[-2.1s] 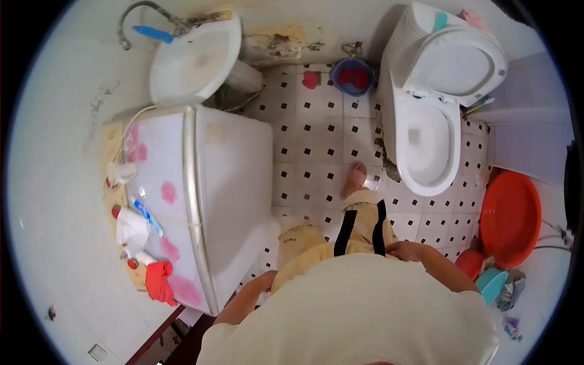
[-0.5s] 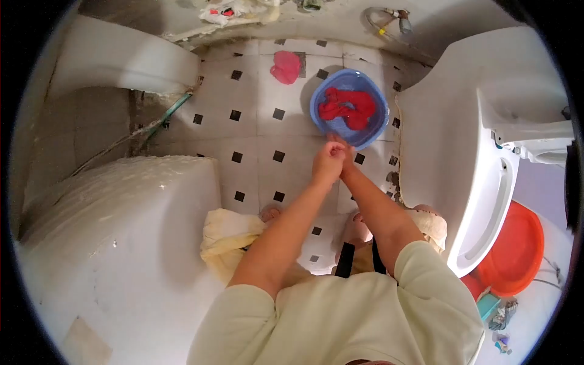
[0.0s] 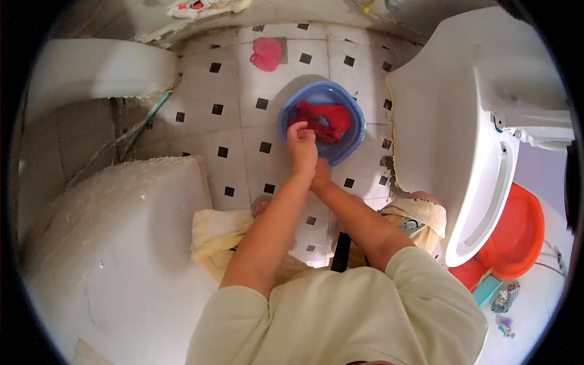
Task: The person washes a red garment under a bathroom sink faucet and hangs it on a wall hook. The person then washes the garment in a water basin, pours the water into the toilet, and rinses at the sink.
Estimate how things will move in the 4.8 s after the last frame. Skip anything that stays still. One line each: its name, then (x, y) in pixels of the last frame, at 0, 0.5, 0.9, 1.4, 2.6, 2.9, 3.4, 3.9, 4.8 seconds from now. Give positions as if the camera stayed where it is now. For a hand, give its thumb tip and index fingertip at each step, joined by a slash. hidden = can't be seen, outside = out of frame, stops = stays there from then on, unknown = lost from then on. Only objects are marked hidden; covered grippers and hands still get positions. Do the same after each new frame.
blue plastic basin: (321, 122) (322, 121) (322, 121) (322, 121) (322, 121) (322, 121) (322, 121) (322, 124) (356, 130)
dark red wet garment: (324, 120) (319, 125) (317, 145) (328, 126) (311, 141) (320, 141) (321, 145) (293, 148) (332, 185)
left hand: (311, 133)/(306, 124) (309, 140)/(316, 142) (309, 124)/(321, 127) (317, 129)/(318, 127) (295, 124)/(315, 128) (317, 139)/(322, 131) (312, 134)/(316, 130) (291, 142)/(280, 131) (314, 170)/(307, 148)
right hand: (300, 168)/(302, 155) (317, 126)/(321, 120) (310, 158)/(317, 146) (334, 105)/(338, 113) (310, 147)/(311, 142) (309, 142)/(316, 145) (318, 148)/(316, 127) (352, 143)/(352, 141) (383, 168)/(382, 154)

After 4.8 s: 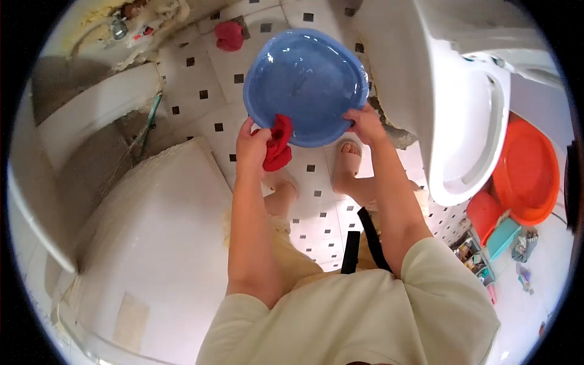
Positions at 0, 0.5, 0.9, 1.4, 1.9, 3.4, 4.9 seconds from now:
blue plastic basin: (306, 88) (470, 187) (484, 233) (494, 242) (530, 251) (29, 245) hidden
dark red wet garment: (278, 143) (406, 268) (444, 259) (450, 251) (469, 261) hidden hidden
left hand: (267, 133)/(263, 115) (413, 263)/(405, 216) (456, 246)/(452, 232) (460, 239)/(448, 235) (481, 244)/(481, 246) unknown
right hand: (345, 114)/(344, 101) (468, 228)/(466, 202) (482, 263)/(479, 246) (507, 263)/(496, 261) (556, 241)/(547, 262) unknown

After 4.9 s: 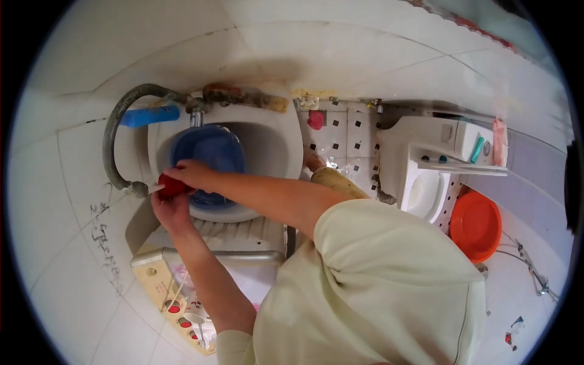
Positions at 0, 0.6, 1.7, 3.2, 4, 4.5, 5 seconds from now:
dark red wet garment: (172, 186) hidden (181, 183) (184, 181) (177, 199) (180, 188) (168, 200)
left hand: (157, 187)/(162, 177) (176, 193)/(174, 179) (179, 184)/(174, 170) (159, 188)/(151, 176) (161, 195)/(169, 176) (165, 193)/(168, 180) (162, 208)/(159, 195)
right hand: (167, 171)/(173, 178) (165, 182)/(168, 179) (170, 164)/(177, 160) (181, 167)/(178, 156) (187, 221)/(188, 209) (181, 173)/(175, 159) (169, 169)/(168, 170)

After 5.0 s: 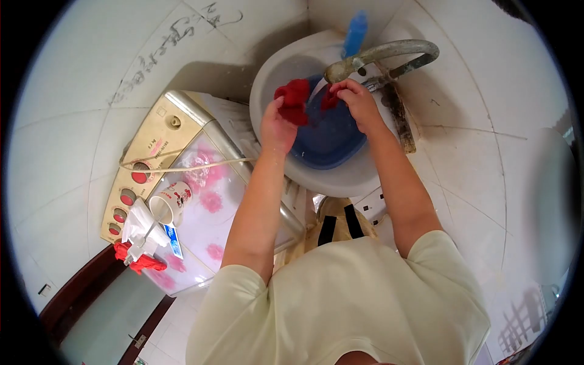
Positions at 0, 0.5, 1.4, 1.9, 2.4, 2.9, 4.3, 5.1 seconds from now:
dark red wet garment: (296, 100) (312, 107) (310, 106) (315, 108) (297, 91) (316, 113) (305, 87) (336, 108)
left hand: (281, 98)/(292, 86) (290, 108)/(293, 98) (290, 102)/(319, 100) (309, 107)/(311, 96) (282, 91)/(286, 84) (304, 94)/(313, 99) (300, 77)/(312, 79) (323, 100)/(353, 98)
right hand: (334, 89)/(330, 86) (318, 96)/(317, 96) (297, 110)/(301, 108) (320, 87)/(323, 90) (313, 100)/(311, 89) (303, 127)/(308, 124) (366, 89)/(358, 95) (348, 95)/(330, 90)

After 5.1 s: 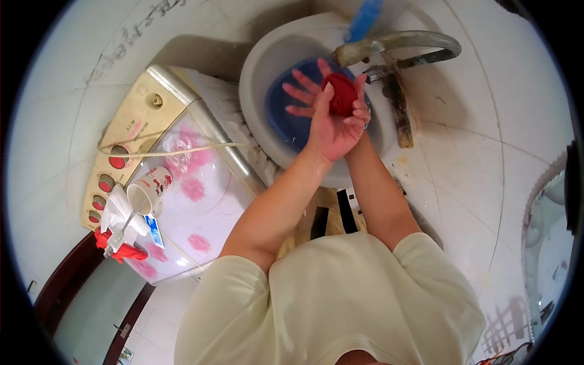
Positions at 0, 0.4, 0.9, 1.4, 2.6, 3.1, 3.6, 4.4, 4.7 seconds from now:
blue plastic basin: (308, 106) (308, 106) (308, 106) (308, 106) (308, 106) (308, 106) (308, 106) (322, 125) (360, 193)
dark red wet garment: (339, 94) (347, 118) (343, 118) (339, 124) (361, 127) (443, 65) (421, 50) stops
left hand: (326, 84)/(359, 86) (340, 118)/(355, 127) (361, 125)/(357, 128) (350, 147)/(342, 131) (393, 163)/(388, 132) (501, 109)/(489, 76) outside/(365, 3) (265, 204)/(274, 196) (280, 252)/(290, 243)
right hand: (352, 81)/(333, 74) (332, 80)/(316, 71) (328, 89)/(323, 89) (332, 123)/(333, 103) (405, 190)/(415, 140) (453, 136)/(460, 106) (456, 129)/(466, 116) (347, 156)/(343, 151) (371, 222)/(371, 211)

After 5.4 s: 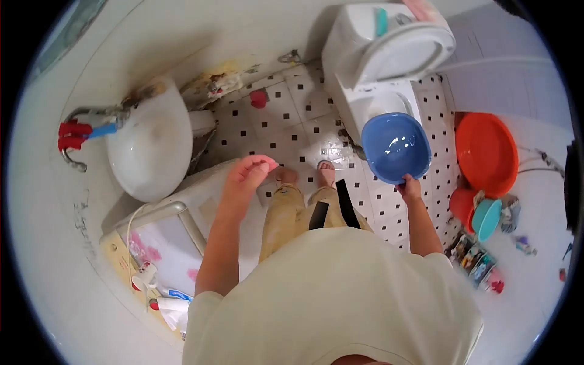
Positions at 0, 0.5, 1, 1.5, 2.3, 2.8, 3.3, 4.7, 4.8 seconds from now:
blue plastic basin: (396, 148) (436, 162) (448, 153) (352, 132) (295, 81) (293, 81) (288, 90) stops
left hand: (265, 166)/(272, 162) (319, 185)/(321, 181) (293, 199)/(292, 194) (266, 185)/(268, 181) (281, 171)/(282, 168) (283, 161)/(286, 160) (279, 161)/(282, 159) (106, 206)/(109, 198) (107, 194)/(110, 186)
right hand: (403, 175)/(402, 173) (435, 175)/(439, 171) (452, 177)/(467, 172) (369, 158)/(372, 152) (305, 94)/(303, 95) (301, 94)/(300, 96) (305, 117)/(303, 120) (119, 120)/(119, 130) (120, 119)/(122, 127)

